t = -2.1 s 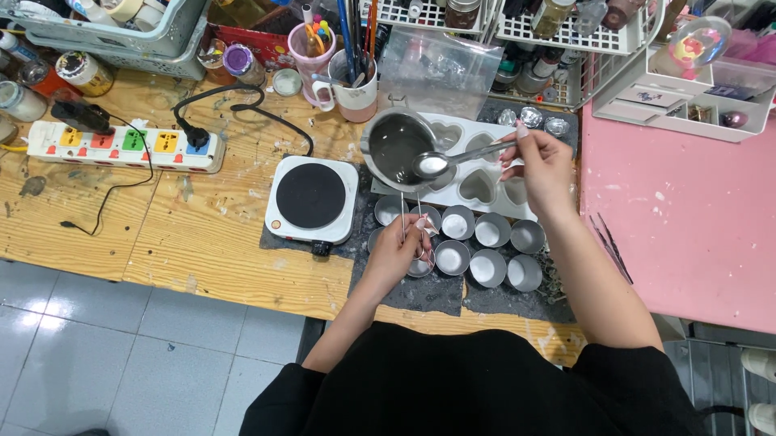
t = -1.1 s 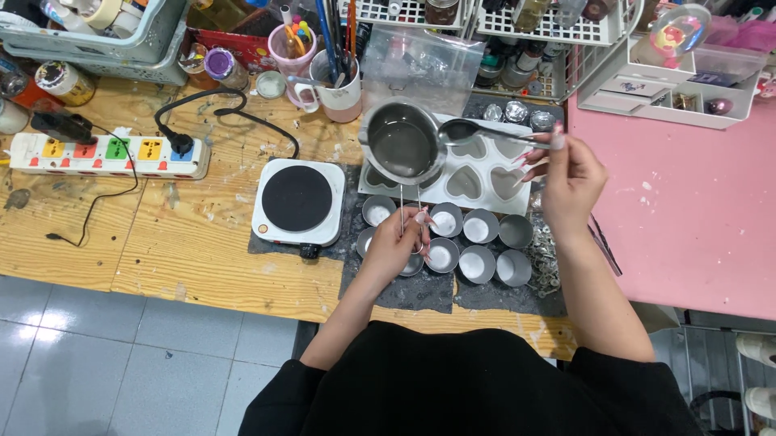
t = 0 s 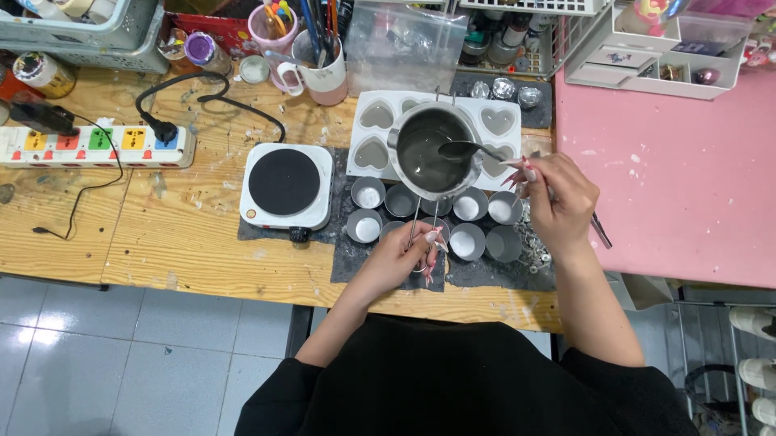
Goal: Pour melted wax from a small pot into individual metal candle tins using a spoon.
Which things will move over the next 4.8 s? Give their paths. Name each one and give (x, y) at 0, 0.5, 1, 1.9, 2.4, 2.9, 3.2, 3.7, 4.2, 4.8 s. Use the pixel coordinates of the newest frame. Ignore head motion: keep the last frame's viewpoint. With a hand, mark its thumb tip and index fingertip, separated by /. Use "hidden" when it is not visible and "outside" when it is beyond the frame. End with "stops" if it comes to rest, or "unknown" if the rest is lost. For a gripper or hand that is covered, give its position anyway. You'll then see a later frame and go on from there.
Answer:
small steel melting pot: (435, 150) (465, 184) (471, 194) (434, 174) (446, 174) (446, 171) (427, 165) (410, 160) (413, 164) (416, 168)
metal spoon: (490, 154) (508, 205) (534, 214) (560, 204) (485, 190) (490, 192) (510, 189) (521, 199) (524, 181) (455, 184)
left hand: (433, 236)/(442, 243) (451, 271)/(455, 279) (456, 278)/(460, 287) (434, 257)/(440, 264) (437, 261)/(445, 266) (436, 256)/(443, 260) (428, 249)/(434, 253) (416, 244)/(422, 248) (416, 248)/(422, 254) (415, 254)/(420, 257)
right hand: (531, 163)/(524, 160) (563, 193)/(546, 198) (609, 205)/(584, 212) (619, 220)/(601, 220) (536, 192)/(525, 190) (552, 174)/(532, 183) (581, 177)/(560, 184) (579, 195)/(560, 199) (596, 184)/(574, 188) (501, 167)/(488, 173)

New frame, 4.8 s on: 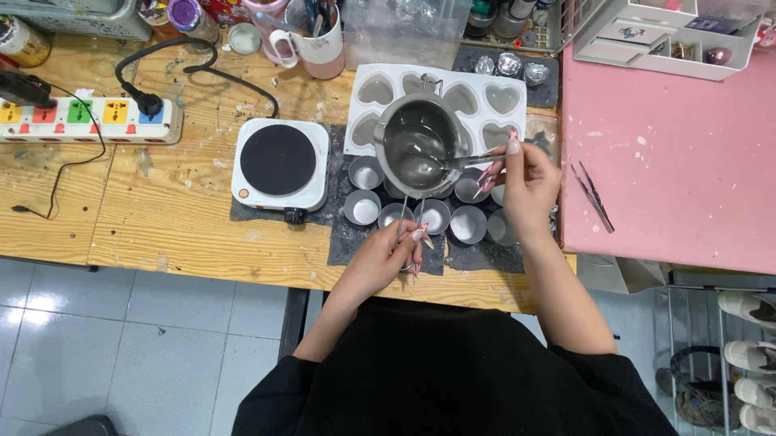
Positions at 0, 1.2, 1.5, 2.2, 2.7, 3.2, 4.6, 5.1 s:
small steel melting pot: (420, 145) (373, 133) (372, 137) (360, 141) (332, 133) (330, 135) (287, 133) (275, 136)
metal spoon: (461, 162) (485, 164) (464, 148) (411, 149) (441, 153) (431, 159) (400, 143) (388, 149)
left hand: (417, 235)/(422, 238) (388, 220)/(395, 223) (383, 227)/(391, 229) (368, 230)/(376, 232) (352, 220)/(361, 222) (349, 222)/(359, 227) (314, 224)/(327, 226) (307, 223)/(318, 227)
right hand: (510, 144)/(495, 151) (539, 167)/(525, 169) (528, 148)/(509, 149) (465, 118)/(448, 132) (497, 123)/(480, 137) (480, 155)/(471, 156) (457, 105)/(442, 121) (424, 141)/(416, 143)

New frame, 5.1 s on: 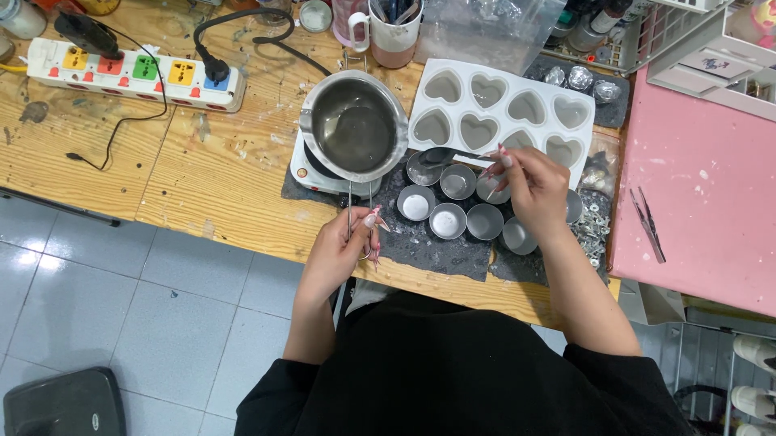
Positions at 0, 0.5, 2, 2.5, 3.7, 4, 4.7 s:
small steel melting pot: (354, 126) (378, 133) (365, 140) (390, 149) (424, 158) (425, 162) (466, 181)
metal spoon: (467, 155) (462, 130) (460, 193) (495, 168) (519, 208) (512, 225) (532, 200)
left hand: (372, 218)/(380, 223) (387, 226)/(395, 231) (376, 234)/(383, 236) (392, 243)/(399, 247) (417, 250)/(421, 252) (418, 253)/(421, 254) (443, 274)/(449, 274)
right hand: (509, 153)/(497, 153) (527, 131)/(511, 128) (503, 194)/(492, 190) (569, 175)/(544, 174) (592, 190)/(566, 198) (567, 225)/(551, 225) (594, 214)/(575, 211)

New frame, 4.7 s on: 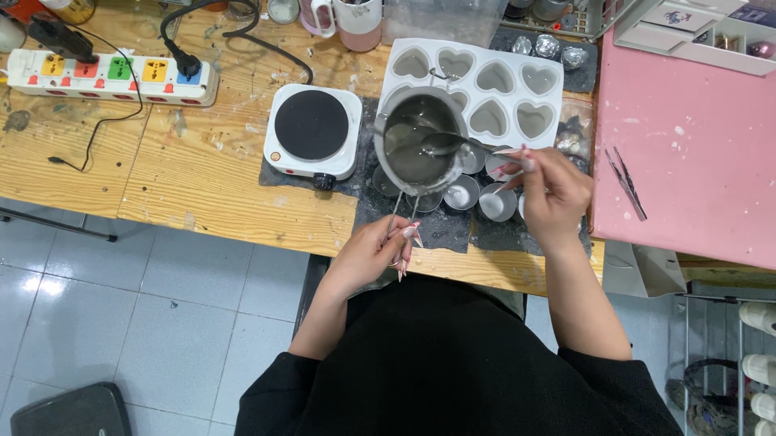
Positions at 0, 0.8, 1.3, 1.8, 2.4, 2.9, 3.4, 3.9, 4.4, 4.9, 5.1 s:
small steel melting pot: (421, 140) (422, 137) (406, 130) (431, 138) (481, 147) (465, 139) (458, 132) (499, 144) (519, 153) (489, 134) (477, 126)
metal spoon: (477, 145) (501, 165) (514, 180) (536, 160) (520, 168) (551, 185) (551, 191) (555, 159) (557, 180) (592, 197) (582, 202)
left hand: (408, 233)/(415, 234) (412, 228)/(418, 232) (405, 221)/(411, 226) (422, 231)/(427, 237) (454, 237)/(460, 239) (447, 229)/(452, 231) (445, 223)/(447, 227) (468, 236)/(474, 237) (482, 240)/(485, 242) (466, 225)/(470, 228) (460, 220)/(462, 222)
right hand: (533, 150)/(519, 152) (572, 140)/(550, 153) (571, 178)/(555, 182) (614, 170)/(589, 169) (585, 150)/(561, 159) (633, 167)/(606, 177) (615, 204)/(600, 203) (613, 178)/(596, 173) (636, 170)/(607, 178) (678, 196)/(648, 200) (653, 208)/(631, 211)

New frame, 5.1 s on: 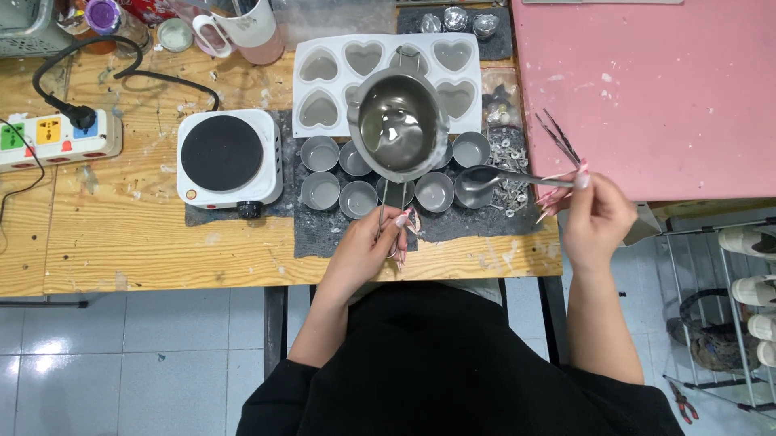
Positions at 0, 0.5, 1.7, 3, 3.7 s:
small steel melting pot: (398, 124) (390, 126) (422, 130) (396, 126) (340, 118)
metal spoon: (518, 178) (494, 207) (510, 143) (440, 140) (490, 129)
left hand: (402, 221)/(407, 222) (397, 221)/(403, 224) (416, 227)/(421, 226) (398, 222)/(400, 223) (361, 212)/(369, 215)
right hand: (583, 172)/(565, 178) (508, 219)/(513, 215) (589, 122)/(567, 133) (497, 108)/(479, 122) (556, 106)/(536, 118)

